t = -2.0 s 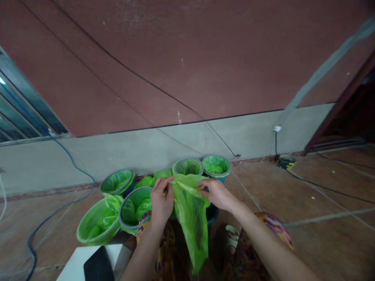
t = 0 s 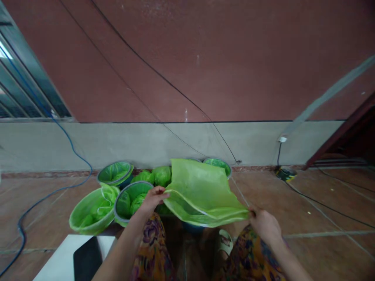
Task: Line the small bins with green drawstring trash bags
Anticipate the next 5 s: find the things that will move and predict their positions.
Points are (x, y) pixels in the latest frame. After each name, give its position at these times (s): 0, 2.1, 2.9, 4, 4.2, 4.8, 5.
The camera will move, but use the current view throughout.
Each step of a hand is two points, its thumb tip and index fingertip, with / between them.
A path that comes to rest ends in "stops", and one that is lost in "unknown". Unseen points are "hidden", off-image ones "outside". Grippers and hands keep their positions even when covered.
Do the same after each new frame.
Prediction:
green drawstring trash bag: (202, 195) (148, 260) (186, 184) (208, 203) (206, 207) (208, 217) (205, 213)
left hand: (169, 194)/(164, 193) (90, 274)/(91, 256) (144, 191)/(142, 174) (141, 166)/(142, 173) (155, 175)/(156, 181) (160, 199)/(157, 181) (157, 193)/(156, 184)
right hand: (251, 211)/(247, 210) (178, 213)/(175, 207) (235, 187)/(231, 172) (278, 176)/(273, 182) (256, 184)/(253, 187) (254, 205)/(254, 195) (258, 219)/(251, 207)

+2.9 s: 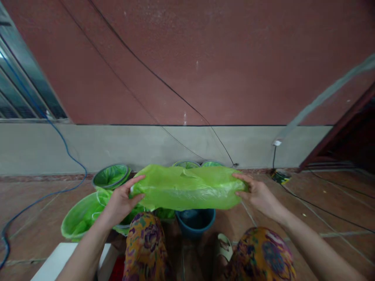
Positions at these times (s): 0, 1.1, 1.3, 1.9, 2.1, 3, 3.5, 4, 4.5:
green drawstring trash bag: (187, 188) (210, 207) (207, 211) (209, 222) (207, 218) (204, 209) (198, 204) (185, 200) (197, 203)
left hand: (145, 196)/(143, 177) (142, 170)/(143, 177) (156, 179)/(156, 185) (161, 204)/(157, 185) (158, 198)/(156, 188) (156, 200)/(156, 198) (152, 194)/(148, 198) (164, 186)/(166, 183) (197, 206)/(197, 203)
right hand: (236, 190)/(231, 175) (278, 179)/(273, 185) (256, 187)/(253, 191) (255, 209)/(254, 199) (260, 223)/(252, 211) (252, 213)/(249, 213) unknown

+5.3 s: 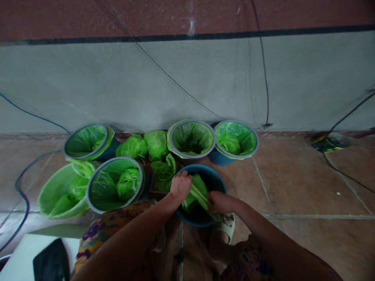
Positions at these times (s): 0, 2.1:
green drawstring trash bag: (196, 195) (203, 202)
right hand: (210, 213)/(209, 210) (220, 180)/(222, 175)

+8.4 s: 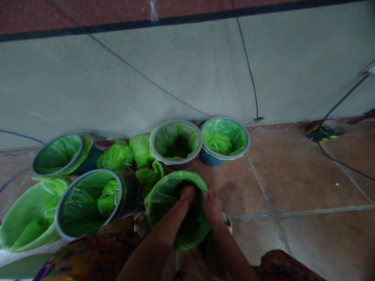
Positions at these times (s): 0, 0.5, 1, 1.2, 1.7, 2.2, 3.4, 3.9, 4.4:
green drawstring trash bag: (178, 209) (182, 212) (182, 207) (182, 205) (183, 207) (184, 212) (184, 213) stops
blue plastic bin: (179, 212) (182, 214) (182, 210) (183, 208) (184, 210) (185, 215) stops
grey bin rim ring: (177, 142) (177, 142) (177, 142) (177, 142) (177, 142) (177, 142) (177, 142) (177, 146) (177, 152)
right hand: (207, 192)/(207, 189) (194, 177)/(192, 171) (207, 192)/(210, 186) (205, 183)/(206, 176) (193, 176)/(193, 172) (200, 183)/(195, 179) (202, 178)/(204, 172) unknown

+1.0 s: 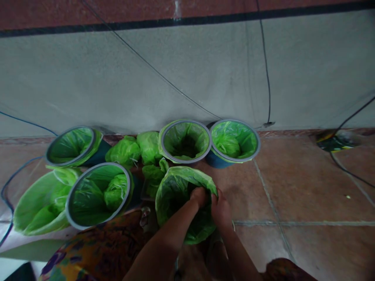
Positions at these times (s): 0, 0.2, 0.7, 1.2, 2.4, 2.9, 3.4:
green drawstring trash bag: (186, 205) (187, 204) (188, 206) (190, 211) stops
blue plastic bin: (187, 208) (187, 207) (189, 209) (191, 213) stops
grey bin rim ring: (186, 141) (186, 141) (186, 141) (186, 141) (186, 141) (187, 145) (188, 150)
left hand: (206, 196)/(207, 198) (202, 194)/(202, 197) (182, 182)/(182, 184) unknown
right hand: (214, 193)/(216, 188) (213, 184)/(214, 177) (200, 176)/(199, 172) (208, 184)/(203, 179) (209, 178)/(211, 173) unknown

